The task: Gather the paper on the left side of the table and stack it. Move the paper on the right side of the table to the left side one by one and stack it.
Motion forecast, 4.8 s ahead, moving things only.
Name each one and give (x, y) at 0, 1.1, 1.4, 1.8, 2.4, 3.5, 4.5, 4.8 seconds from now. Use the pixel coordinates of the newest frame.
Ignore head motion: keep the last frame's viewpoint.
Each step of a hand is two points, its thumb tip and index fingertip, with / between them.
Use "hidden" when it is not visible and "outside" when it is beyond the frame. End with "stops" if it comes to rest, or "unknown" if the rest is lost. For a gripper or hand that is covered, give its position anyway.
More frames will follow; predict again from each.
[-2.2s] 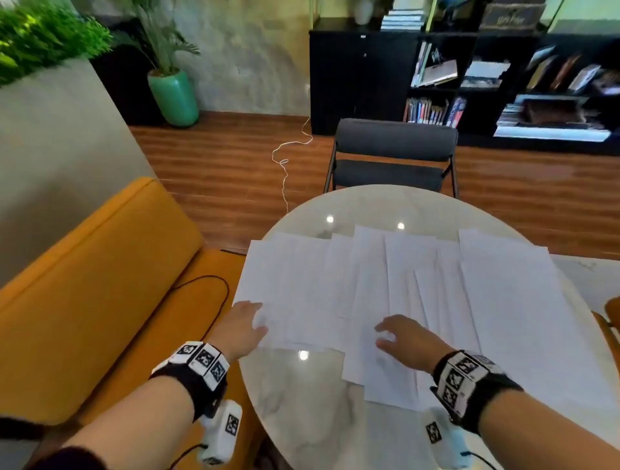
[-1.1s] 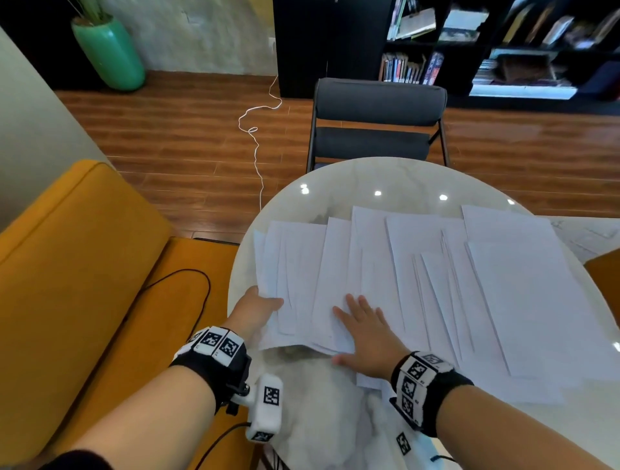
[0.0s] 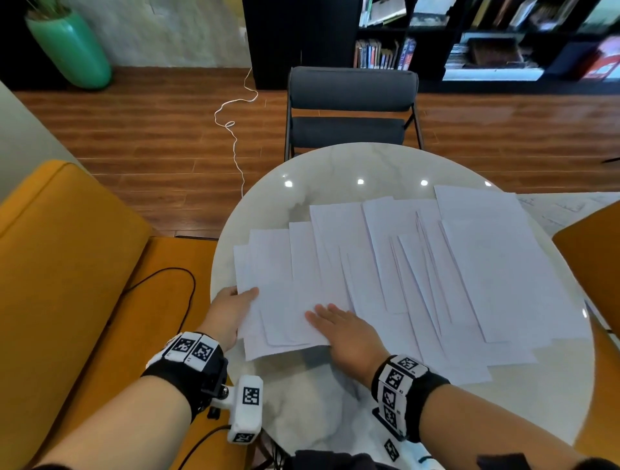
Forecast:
stack of white paper: (286, 291) (307, 294) (304, 302) (308, 297) (290, 276) (318, 308) (319, 313) (333, 315)
white paper sheet: (344, 266) (344, 266) (346, 268) (310, 277) (291, 257) hidden hidden hidden
white paper sheet: (399, 254) (399, 254) (399, 254) (399, 254) (399, 254) (399, 254) (421, 259) (421, 268)
left hand: (257, 289)/(254, 292) (310, 305)/(315, 302) (297, 300)/(293, 295) (301, 302)/(302, 299) (253, 302)/(253, 291) (279, 303)/(282, 294) (281, 306)/(254, 271) (300, 320)/(314, 303)
right hand: (336, 333)/(308, 305) (311, 318)/(344, 281) (341, 302)/(338, 294) (294, 319)/(298, 331) (348, 279)/(377, 259) (377, 295)/(394, 280) (427, 318)/(433, 280) (418, 330)/(404, 319)

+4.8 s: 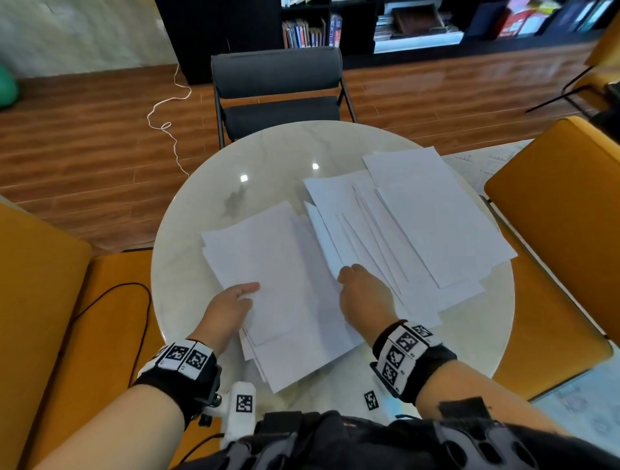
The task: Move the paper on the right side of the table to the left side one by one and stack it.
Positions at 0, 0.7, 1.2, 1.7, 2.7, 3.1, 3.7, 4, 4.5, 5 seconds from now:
stack of white paper: (279, 293) (299, 289) (300, 284) (301, 281) (272, 294) (298, 287) (305, 282) (307, 281) (320, 294) (345, 295)
white paper sheet: (354, 233) (352, 234) (351, 229) (305, 254) hidden hidden hidden hidden hidden hidden
white paper sheet: hidden hidden hidden (360, 233) (353, 224) (305, 253) (302, 264) (304, 264) hidden hidden
white paper sheet: hidden hidden hidden hidden hidden hidden (371, 255) (373, 252) (364, 253) (348, 278)
left hand: (246, 304)/(259, 286) (273, 290)/(257, 273) (276, 293)/(241, 264) (283, 277)/(245, 257) (234, 300)/(183, 270) (268, 266)/(279, 272) (274, 290)/(264, 272) (275, 291)/(265, 271) (300, 289)/(252, 258) (320, 298)/(312, 275)
right hand: (355, 289)/(343, 282) (336, 296)/(365, 254) (366, 265)/(361, 261) (294, 309)/(285, 302) (360, 255)/(354, 249) (299, 286)/(303, 294) (368, 297)/(380, 255) (379, 292)/(381, 257) (368, 270)/(357, 265) (355, 276)/(353, 272)

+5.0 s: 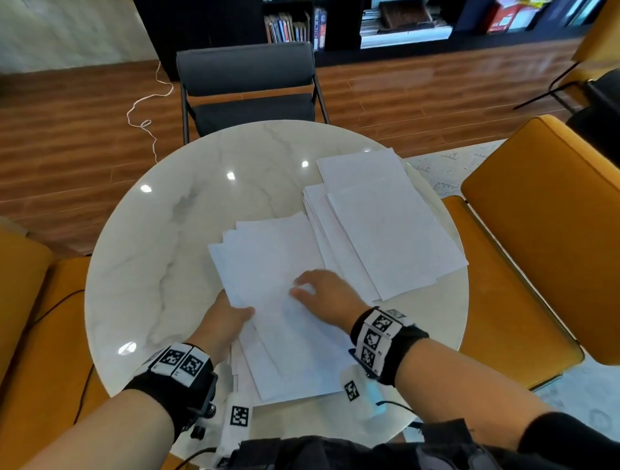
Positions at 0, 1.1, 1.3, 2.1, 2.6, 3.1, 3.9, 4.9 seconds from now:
stack of white paper: (286, 308) (299, 308) (298, 308) (290, 310) (279, 314) (280, 314) (273, 321) (272, 319)
white paper sheet: (392, 237) (390, 235) (390, 235) (288, 300) hidden hidden hidden hidden
white paper sheet: (373, 199) (373, 199) (373, 199) (373, 199) (379, 197) (369, 188) (363, 233) (266, 310)
left hand: (255, 312)/(254, 286) (257, 318)/(245, 301) (261, 322)/(247, 302) (239, 318)/(226, 293) (228, 327)/(215, 298) (225, 326)/(212, 301) (225, 330)/(204, 300) (223, 302)/(208, 306)
right hand: (292, 289)/(295, 283) (408, 259)/(449, 253) (433, 257)/(441, 253) (368, 256)/(382, 254) (396, 227)/(438, 221) (418, 219)/(420, 206) (388, 258)/(427, 242) (318, 310)/(323, 311)

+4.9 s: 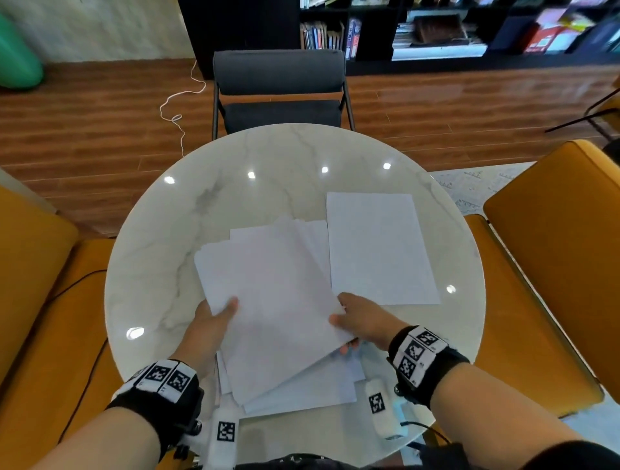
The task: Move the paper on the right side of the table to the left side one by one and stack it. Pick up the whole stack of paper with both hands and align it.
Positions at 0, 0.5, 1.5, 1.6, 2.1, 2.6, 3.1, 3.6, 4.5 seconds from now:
stack of white paper: (281, 318) (281, 315) (280, 314) (281, 315) (292, 276) (290, 194) (287, 226) (287, 236) (294, 214)
white paper sheet: (380, 248) (380, 245) (278, 303) hidden hidden hidden hidden hidden hidden
left hand: (236, 295)/(220, 298) (238, 323)/(220, 299) (240, 301)/(224, 300) (243, 308)/(225, 301) (243, 276)/(233, 247) (222, 233)/(224, 217) (220, 240)/(219, 221) (227, 242)/(215, 214) (232, 233)/(219, 204)
right hand: (328, 314)/(333, 316) (393, 274)/(418, 274) (325, 321)/(345, 298) (318, 325)/(335, 297) (336, 268)/(336, 261) (344, 222)/(351, 211) (342, 244)/(347, 220) (354, 228)/(361, 202) (358, 221)/(363, 209)

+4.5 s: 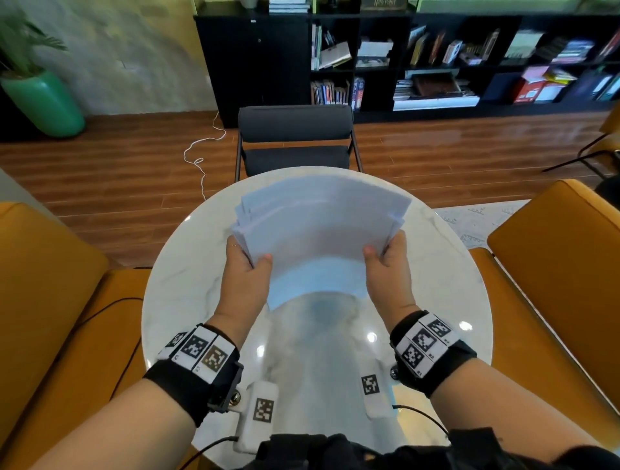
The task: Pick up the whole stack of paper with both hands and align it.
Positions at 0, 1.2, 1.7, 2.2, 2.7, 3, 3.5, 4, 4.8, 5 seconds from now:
stack of white paper: (318, 240) (313, 253) (308, 248) (308, 278) (309, 271) (308, 273) (304, 279) (308, 261) (307, 267) (309, 254)
left hand: (266, 256)/(255, 232) (238, 227)/(193, 186) (238, 251)/(236, 234) (250, 279)/(250, 255) (247, 267)/(244, 249) (245, 273)/(244, 259) (246, 249)/(252, 242) (253, 255)/(229, 235) (256, 280)/(251, 260) (250, 260)/(249, 246)
right hand: (371, 247)/(376, 237) (367, 223)/(367, 211) (371, 250)/(373, 236) (362, 283)/(363, 260) (369, 265)/(371, 246) (369, 270)/(368, 249) (353, 253)/(366, 208) (360, 254)/(362, 249) (356, 278)/(353, 257) (364, 260)/(375, 243)

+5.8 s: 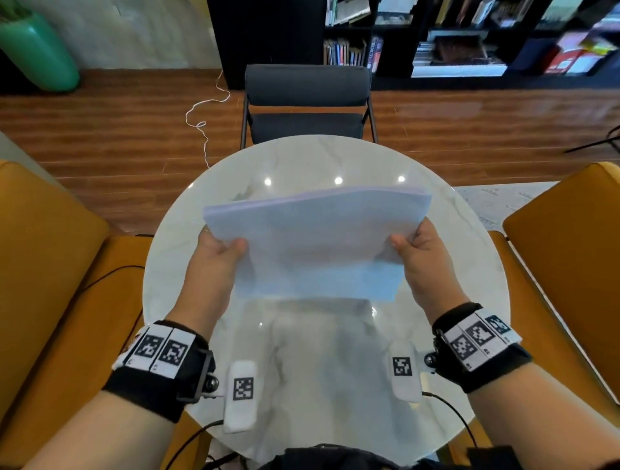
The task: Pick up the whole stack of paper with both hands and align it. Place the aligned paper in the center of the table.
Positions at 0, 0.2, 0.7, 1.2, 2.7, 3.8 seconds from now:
stack of white paper: (318, 244) (314, 253) (312, 258) (305, 248) (327, 239) (323, 239)
left hand: (241, 241)/(239, 211) (238, 250)/(232, 229) (244, 269)/(241, 248) (232, 256)/(230, 237) (300, 257)/(276, 226) (318, 286)/(307, 238)
right hand: (392, 237)/(391, 214) (386, 254)/(386, 233) (377, 265)/(375, 243) (373, 262)/(379, 249) (365, 233)/(365, 231) (323, 282)/(321, 234)

